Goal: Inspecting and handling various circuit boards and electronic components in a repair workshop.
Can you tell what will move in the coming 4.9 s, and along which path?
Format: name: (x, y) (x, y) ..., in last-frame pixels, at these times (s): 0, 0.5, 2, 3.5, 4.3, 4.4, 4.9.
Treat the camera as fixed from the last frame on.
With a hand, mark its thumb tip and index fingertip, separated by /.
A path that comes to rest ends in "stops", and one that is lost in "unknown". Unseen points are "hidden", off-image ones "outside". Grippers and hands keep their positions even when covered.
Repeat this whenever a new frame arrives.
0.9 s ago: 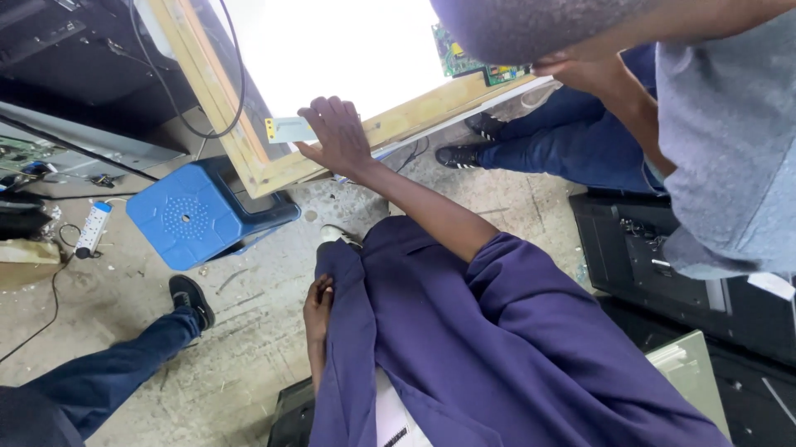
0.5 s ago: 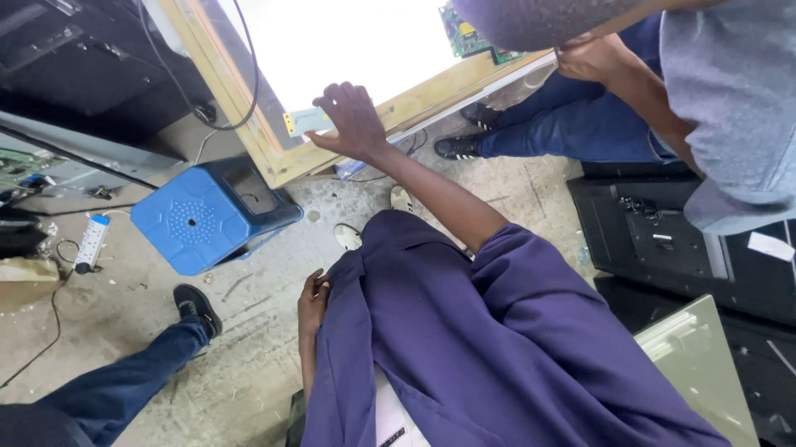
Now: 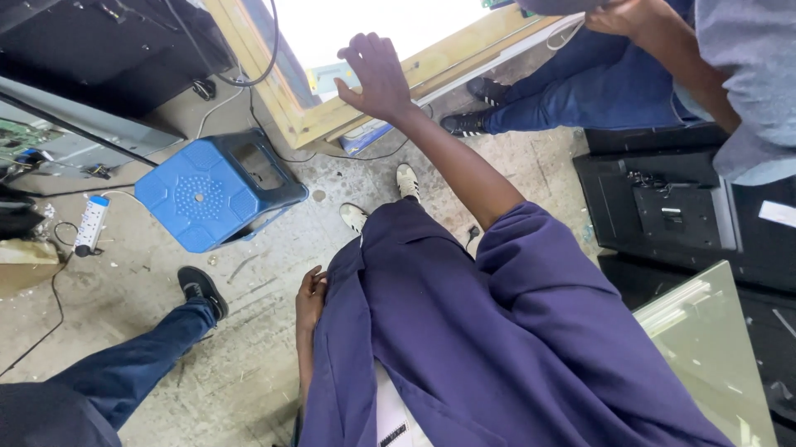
pale flat ribbon cable with yellow end: (335, 78) (331, 75) (331, 78) (333, 88) (452, 251) (460, 250) hidden
left hand: (323, 279)/(322, 265) (320, 281)/(319, 268) (319, 278)/(319, 264) (312, 270)/(308, 255) (329, 254)/(326, 237) stops
right hand: (337, 78)/(342, 57) (339, 75)/(342, 57) (341, 76)/(341, 58) (331, 104)/(332, 71) (455, 252)/(451, 252) (460, 254)/(457, 248) (437, 230)/(446, 240)

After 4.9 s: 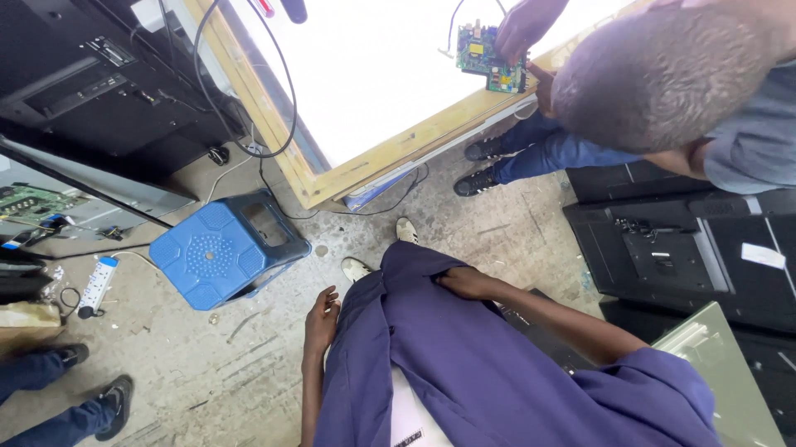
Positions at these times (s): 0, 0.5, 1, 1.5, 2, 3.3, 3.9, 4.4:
left hand: (337, 303)/(333, 287) (335, 300)/(332, 285) (337, 295)/(335, 282) (338, 294)/(336, 280) (337, 294)/(336, 279) (303, 355)/(291, 351) (301, 407)/(298, 400) (325, 424)/(337, 415)
right hand: (437, 277)/(445, 286) (431, 275)/(436, 283) (420, 278)/(435, 282) (418, 273)/(439, 277) (407, 265)/(414, 265) (304, 340)/(303, 337) (257, 443)/(256, 428) outside

